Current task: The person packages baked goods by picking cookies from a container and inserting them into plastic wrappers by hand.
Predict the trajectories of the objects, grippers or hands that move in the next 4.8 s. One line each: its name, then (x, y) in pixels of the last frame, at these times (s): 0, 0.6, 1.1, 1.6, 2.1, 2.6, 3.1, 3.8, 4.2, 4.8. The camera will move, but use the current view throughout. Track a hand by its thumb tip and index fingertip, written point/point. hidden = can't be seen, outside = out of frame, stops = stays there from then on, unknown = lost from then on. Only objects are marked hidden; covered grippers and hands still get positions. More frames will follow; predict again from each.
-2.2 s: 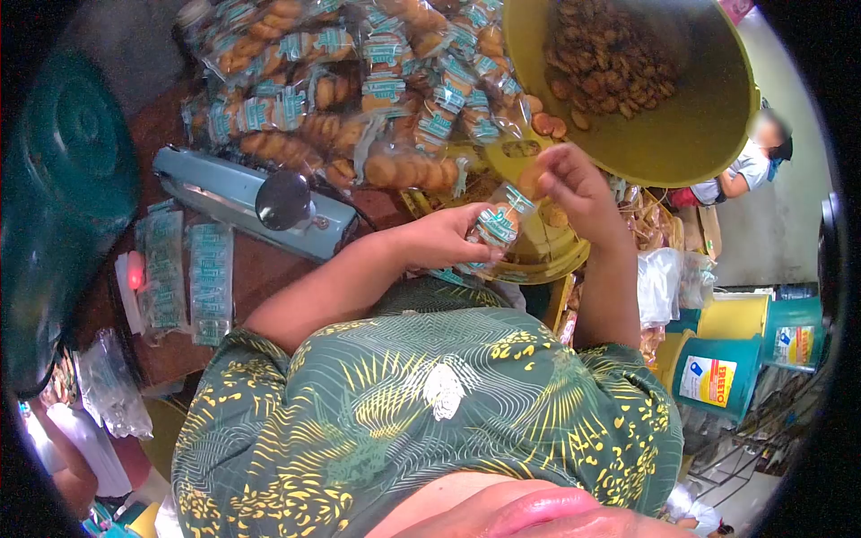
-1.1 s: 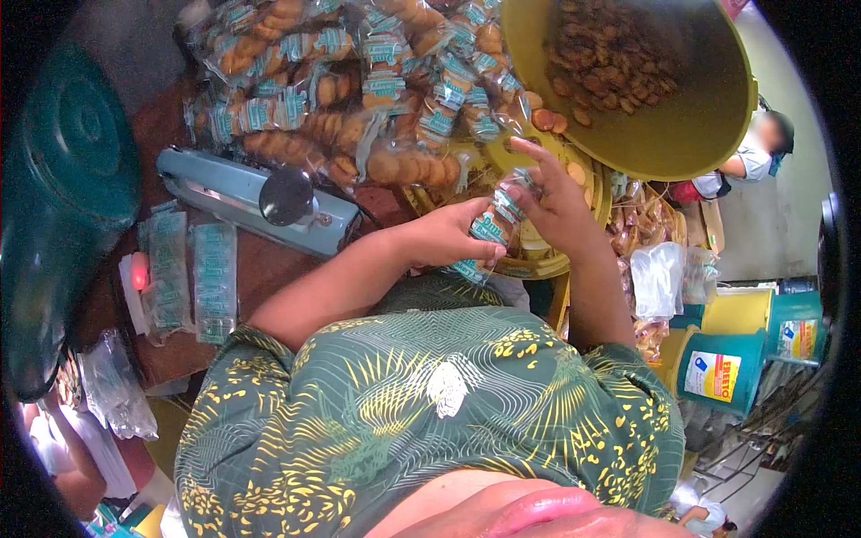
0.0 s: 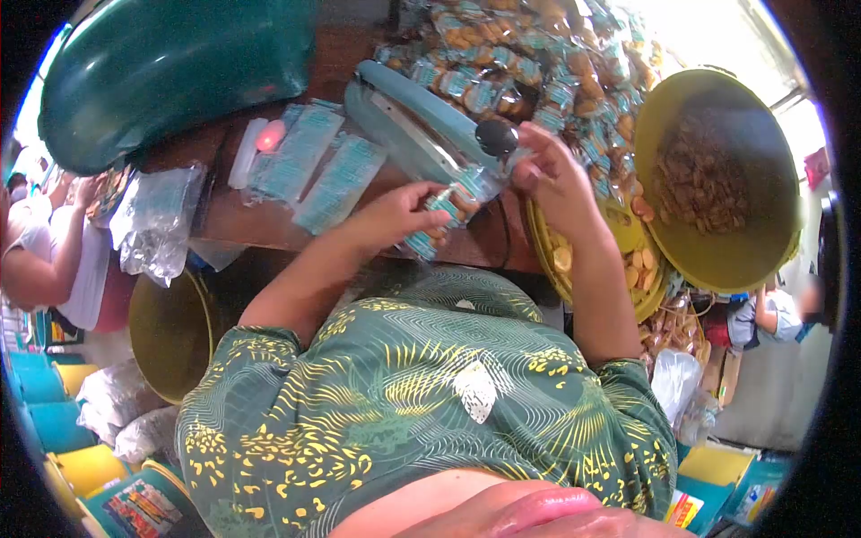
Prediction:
clear cookie wrapper with teal print: (453, 208) (395, 180) (398, 184) hidden hidden hidden hidden hidden hidden hidden
clear cookie wrapper with teal print: hidden hidden hidden hidden (314, 131) (314, 131) (305, 135) (285, 69) (624, 250) (576, 234)
small bunch of golden cookies: hidden hidden hidden (631, 276) (631, 276) (619, 266) hidden hidden hidden (602, 258)
left hand: (449, 218)/(453, 198) (398, 172)/(411, 162) (410, 177)/(408, 156) (567, 33)/outside (338, 139)/(318, 125) (336, 151)/(322, 140) (328, 136)/(314, 125) (292, 57)/(283, 70) (623, 236)/(638, 208) (588, 225)/(594, 212)
right hand: (520, 171)/(522, 131) (464, 142)/(449, 111) (469, 141)/(453, 123) (524, 223)/(530, 193) (649, 280)/(664, 269) (625, 266)/(634, 250) (606, 254)/(613, 246) (604, 261)/(612, 247) (607, 265)/(613, 250) (606, 246)/(613, 247)

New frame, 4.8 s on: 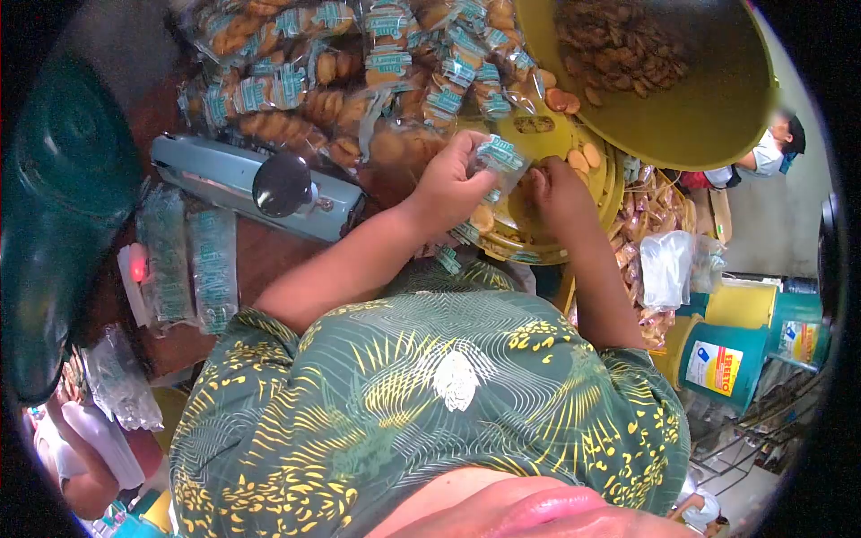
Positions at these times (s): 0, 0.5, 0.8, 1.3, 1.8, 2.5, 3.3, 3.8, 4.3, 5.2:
clear cookie wrapper with teal print: (484, 186) (499, 187) (512, 194) (515, 207) (495, 206) (507, 204) (512, 210) (512, 222) stops
small bunch of golden cookies: (534, 182) (548, 192) (559, 184) (574, 176) hidden hidden hidden hidden hidden hidden
round golden cookie: (591, 155) (591, 155) (591, 155) (591, 155) (591, 155) (591, 155) (591, 155) (588, 160) (586, 165) (541, 184)
left hand: (496, 170)/(497, 148) (497, 166)/(495, 165) (508, 181)/(508, 177) (516, 200)/(523, 176) (522, 217)/(521, 164) (518, 225)/(526, 192) (517, 237)/(530, 200) (521, 249)/(529, 218) (521, 247)/(532, 215) (521, 249)/(536, 212)
right hand: (532, 174)/(542, 168) (556, 186)/(566, 182) (545, 190)/(549, 179) (584, 181)/(584, 162) (514, 184)/(526, 169) (572, 204)/(586, 182) (580, 169)/(587, 161) (568, 152)/(570, 149) (569, 164)/(576, 147) (542, 176)/(541, 173)

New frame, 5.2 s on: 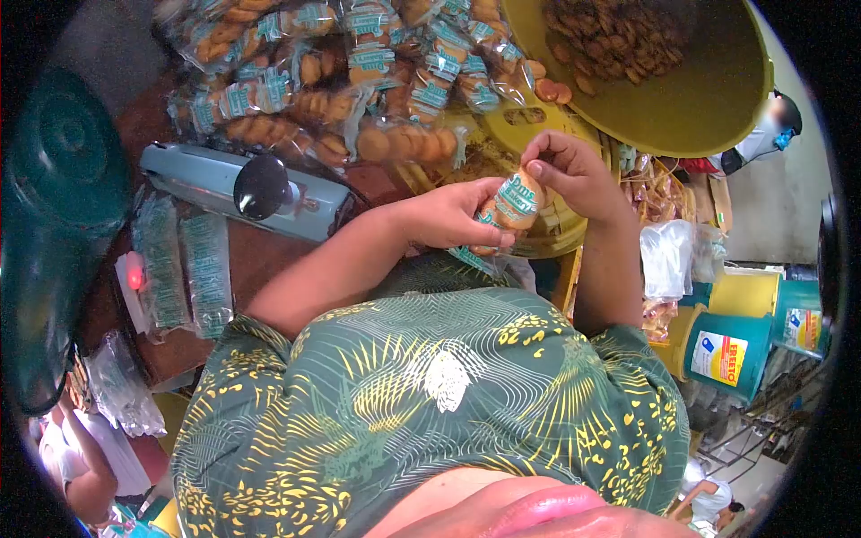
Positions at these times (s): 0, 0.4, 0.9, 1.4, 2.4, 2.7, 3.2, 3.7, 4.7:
clear cookie wrapper with teal print: (504, 215) (494, 198) (510, 180) (512, 176) (501, 192) (558, 250) (318, 250) (238, 253) (312, 384)
light blue heat sealer: (248, 191) (248, 191) (248, 191) (248, 191) (248, 191) (248, 191) (248, 191) (221, 204) (216, 252)
left hand: (511, 243)/(526, 204) (514, 215)/(519, 183) (509, 224)/(520, 181) (509, 219)/(519, 170) (513, 222)/(520, 175) (436, 129)/(513, 154) (316, 267)/(316, 221) (225, 254)/(238, 222) (308, 425)/(302, 361)
right hand: (530, 167)/(529, 164) (504, 165)/(514, 158) (540, 95)/(550, 77) (566, 91)/(561, 80) (514, 156)/(512, 124) (587, 167)/(613, 105) (330, 211)/(311, 164) (252, 186)/(223, 159) (306, 237)/(280, 205)

